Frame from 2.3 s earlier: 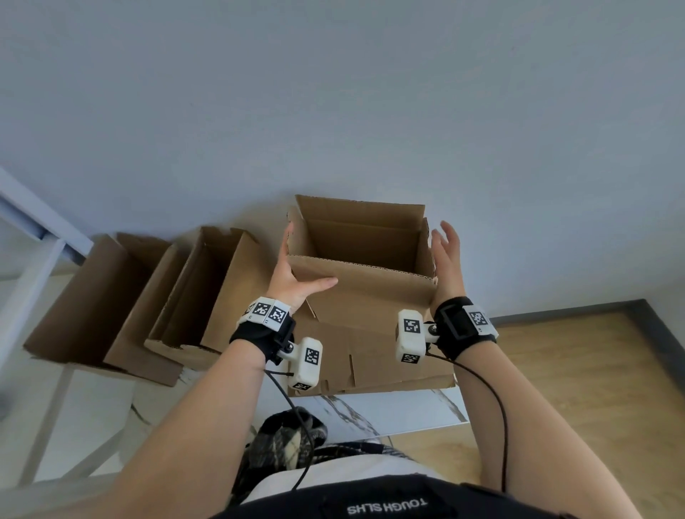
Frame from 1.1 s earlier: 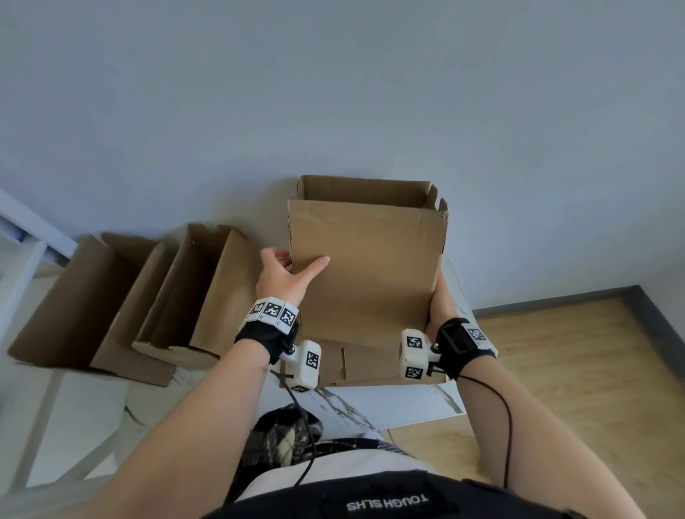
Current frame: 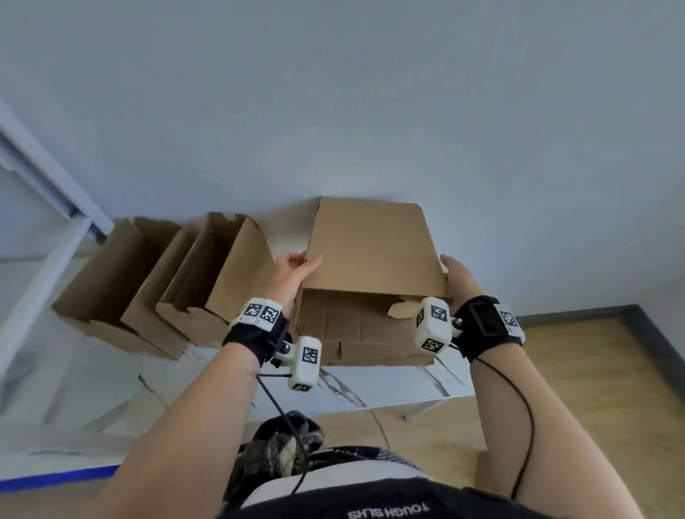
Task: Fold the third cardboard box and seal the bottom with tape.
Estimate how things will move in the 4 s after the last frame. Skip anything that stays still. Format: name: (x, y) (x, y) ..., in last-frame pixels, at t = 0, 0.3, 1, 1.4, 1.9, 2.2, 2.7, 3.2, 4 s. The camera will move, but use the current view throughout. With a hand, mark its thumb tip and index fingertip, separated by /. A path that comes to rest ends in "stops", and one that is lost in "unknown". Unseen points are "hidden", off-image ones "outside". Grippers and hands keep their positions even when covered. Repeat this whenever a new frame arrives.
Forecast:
brown cardboard box: (371, 262) (379, 253) (357, 266) (346, 262) (344, 257) stops
left hand: (327, 252)/(306, 258) (299, 222)/(300, 232) (297, 233)/(288, 242) (298, 244)/(284, 229) (289, 250)/(288, 233) (303, 256)/(294, 233) (286, 244)/(301, 236) (264, 224)/(300, 231) (319, 247)/(283, 227)
right hand: (438, 258)/(418, 273) (459, 219)/(440, 237) (400, 250)/(405, 259) (385, 246)/(398, 244) (388, 242)/(401, 235) (387, 248)/(392, 228) (411, 212)/(379, 232) (384, 237)/(383, 244) (380, 236)/(385, 200)

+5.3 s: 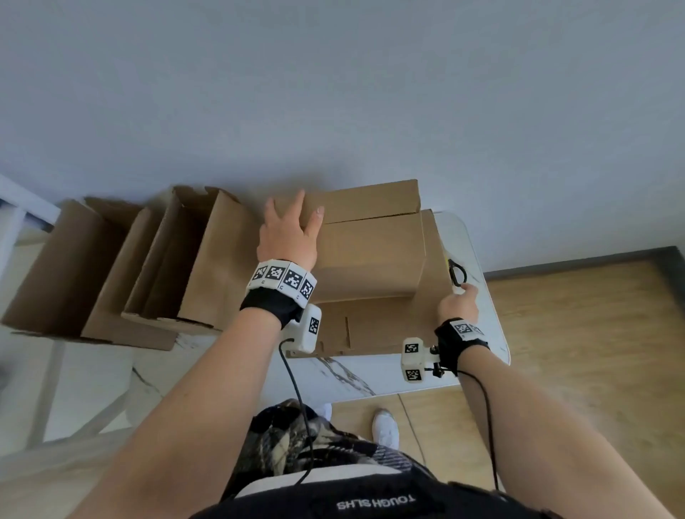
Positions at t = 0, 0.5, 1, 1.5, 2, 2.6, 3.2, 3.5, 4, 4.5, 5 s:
brown cardboard box: (359, 242) (345, 240) (336, 237) (351, 251) (340, 274) (319, 291) stops
yellow tape roll: (446, 260) (431, 261) (433, 256) (482, 237) (468, 173) (394, 201) (394, 198) (398, 196) (403, 198) (394, 201) (387, 180)
stack of flattened cardboard: (369, 321) (356, 340) stops
left hand: (318, 208)/(300, 191) (304, 212)/(287, 195) (300, 210)/(283, 194) (327, 218)/(307, 198) (324, 226)/(345, 231) (359, 197)/(347, 220) (368, 206)/(358, 204) (383, 207)/(369, 190) (380, 206)/(361, 193) (376, 220)/(366, 188) (404, 188)/(394, 160)
right hand: (455, 303)/(458, 289) (429, 300)/(426, 274) (437, 289)/(435, 284) (464, 267)/(481, 258) (488, 166)/(457, 182) (435, 196)/(402, 209) (430, 196)/(398, 203) (423, 196)/(392, 206) (432, 199)/(401, 207) (445, 195)/(397, 207) (411, 201)/(385, 206)

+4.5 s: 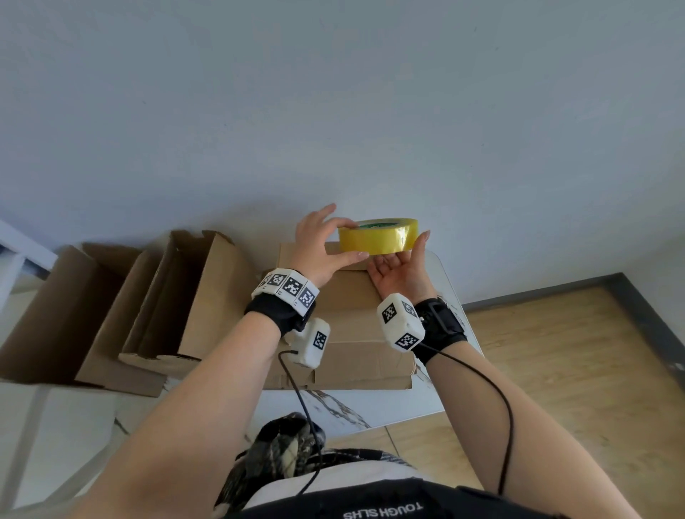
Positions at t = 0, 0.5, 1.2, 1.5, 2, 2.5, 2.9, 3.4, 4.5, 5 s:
yellow tape roll: (378, 237) (373, 219) (363, 241) (369, 243) (379, 242) (381, 244) (379, 244) (381, 246) (396, 252) (404, 251)
left hand: (364, 253)/(354, 226) (387, 224)/(378, 202) (353, 197)/(369, 217) (363, 205)/(368, 228) (367, 211)/(376, 230) (367, 210)/(379, 230) (362, 207)/(378, 231) (368, 211)/(385, 232) (395, 209)/(407, 232) (393, 228)/(409, 228)
right hand: (421, 230)/(381, 242) (394, 235)/(370, 241) (371, 229)/(377, 212) (388, 227)/(386, 216) (379, 232)/(384, 219) (374, 234)/(385, 223) (365, 233)/(383, 226) (379, 235)/(385, 229) (405, 239)/(407, 244) (424, 255)/(423, 250)

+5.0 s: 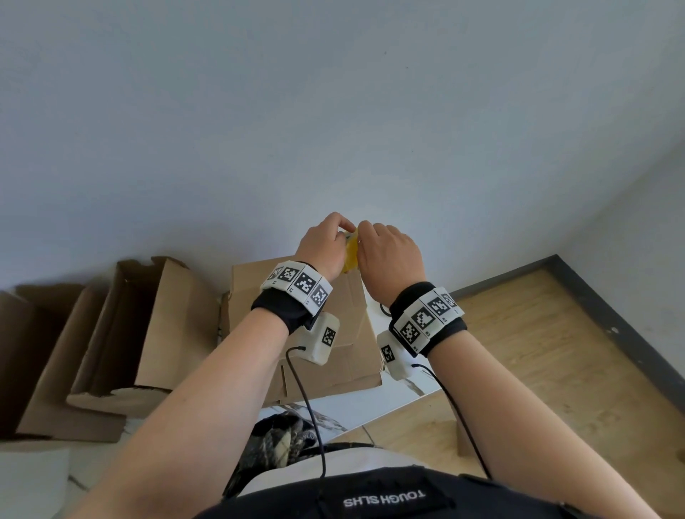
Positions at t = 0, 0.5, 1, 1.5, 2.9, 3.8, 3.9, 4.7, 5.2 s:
yellow tape roll: (351, 251) (350, 252) (352, 244) (347, 245) (344, 226) (390, 270) (393, 276) (389, 265) (397, 267)
left hand: (338, 231)/(353, 230) (336, 231)/(353, 229) (334, 231)/(352, 229) (328, 232)/(347, 228) (345, 205)/(334, 194) (385, 220)/(379, 226) (389, 221)/(383, 230) (331, 223)/(330, 243) (287, 233)/(293, 253)
right hand: (370, 253)/(368, 248) (367, 245)/(363, 244) (369, 243)/(368, 249) (362, 239)/(365, 245) (384, 189)/(381, 202) (393, 202)/(395, 219) (394, 206)/(395, 225) (378, 223)/(417, 255) (375, 239)/(417, 269)

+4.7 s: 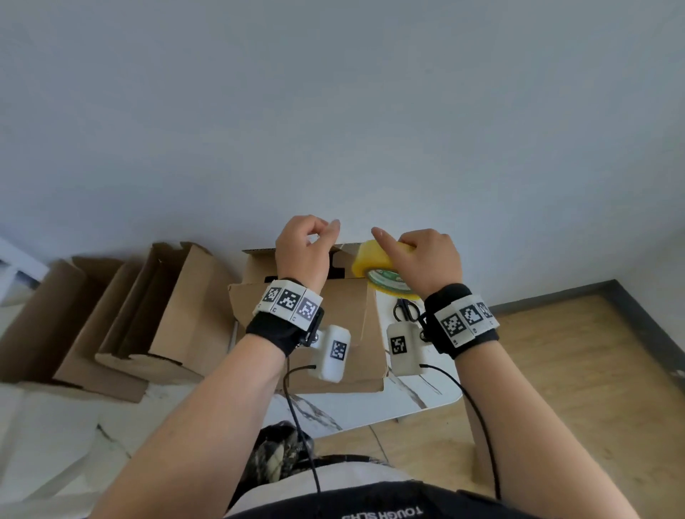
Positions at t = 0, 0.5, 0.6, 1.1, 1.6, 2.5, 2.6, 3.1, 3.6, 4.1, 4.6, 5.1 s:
brown cardboard box: (316, 297) (316, 297) (316, 297) (293, 297) (300, 295) (280, 293) (277, 291) (268, 291) (275, 295) stops
yellow tape roll: (385, 270) (395, 273) (388, 271) (377, 272) (409, 266) (380, 282) (375, 281) (348, 279) (349, 278) (345, 277) stops
left hand: (333, 223)/(329, 242) (291, 230)/(296, 250) (282, 231)/(287, 250) (284, 233)/(288, 256) (291, 242)/(296, 261) (261, 244)/(264, 265) (256, 243)/(259, 262) (237, 245)/(251, 259) (226, 258)/(243, 275) (220, 271)/(237, 288) (227, 276)/(240, 299) (223, 272)/(241, 292)
right hand: (379, 227)/(415, 262) (374, 243)/(417, 277) (376, 239)/(410, 274) (366, 248)/(394, 278) (365, 237)/(391, 258) (335, 261)/(361, 268) (330, 264)/(362, 266) (302, 282)/(338, 273) (310, 275)/(339, 268) (311, 281)/(331, 290) stops

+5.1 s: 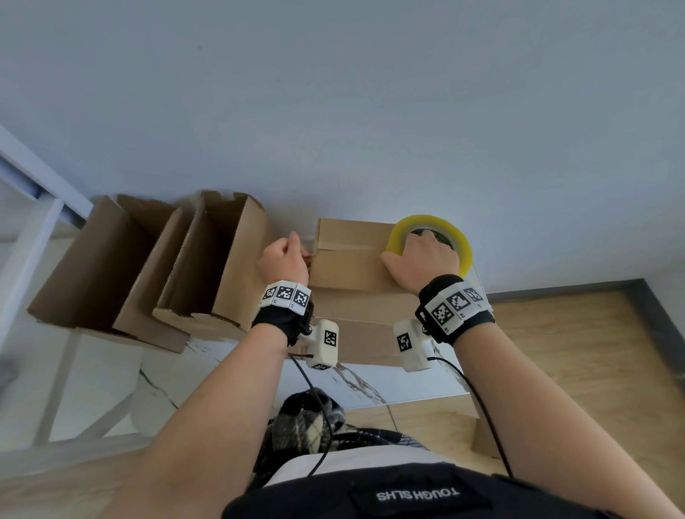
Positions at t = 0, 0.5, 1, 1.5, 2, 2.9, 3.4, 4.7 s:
brown cardboard box: (361, 270) (361, 269) (362, 270) (367, 271) (371, 272) (388, 273) stops
yellow tape roll: (429, 250) (430, 250) (429, 250) (430, 242) (418, 236) (484, 259) (492, 259) (489, 268)
left hand: (290, 232)/(307, 256) (303, 241)/(304, 266) (301, 252)/(295, 237) (335, 226)/(337, 218) (338, 224)/(342, 218) (345, 226)/(346, 220) (361, 233)/(346, 222) (350, 233)/(344, 224)
right hand: (389, 252)/(408, 261) (389, 251)/(409, 261) (388, 252)/(409, 260) (393, 254)/(420, 269) (392, 223)/(430, 226) (447, 229)/(492, 234) (443, 236)/(494, 237) (442, 244)/(492, 259)

